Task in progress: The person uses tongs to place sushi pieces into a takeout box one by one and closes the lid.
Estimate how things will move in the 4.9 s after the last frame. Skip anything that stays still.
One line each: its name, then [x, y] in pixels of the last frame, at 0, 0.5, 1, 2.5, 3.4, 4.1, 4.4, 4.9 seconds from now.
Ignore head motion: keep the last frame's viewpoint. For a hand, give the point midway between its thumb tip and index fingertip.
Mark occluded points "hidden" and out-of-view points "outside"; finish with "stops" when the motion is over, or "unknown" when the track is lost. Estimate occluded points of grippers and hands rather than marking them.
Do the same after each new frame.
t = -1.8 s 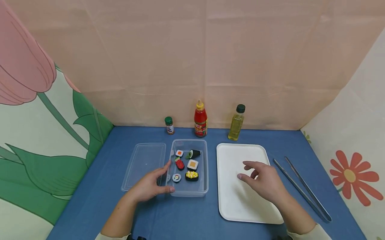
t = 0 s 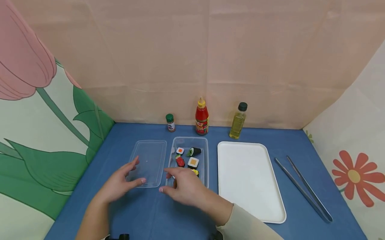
clear plastic lid: [146, 163] [146, 163] [145, 163] [141, 154] [152, 143] [162, 145] [169, 143] [181, 140]
left hand: [140, 168] [131, 170] [128, 172] [117, 161] [124, 153] [133, 146] [140, 144] [157, 147]
right hand: [158, 180] [140, 175] [140, 176] [145, 167] [166, 151] [188, 148] [193, 148] [200, 149]

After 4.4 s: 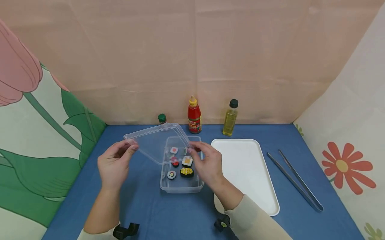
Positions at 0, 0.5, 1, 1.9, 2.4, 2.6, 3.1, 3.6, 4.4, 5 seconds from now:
clear plastic lid: [161, 142] [173, 139] [180, 146] [182, 160] stops
left hand: [132, 144] [150, 147] [158, 148] [162, 158] [163, 160] [163, 161] [162, 168] [163, 168] [163, 153] [167, 139]
right hand: [186, 147] [193, 147] [198, 150] [197, 159] [198, 162] [197, 162] [195, 168] [195, 168] [197, 151] [196, 137]

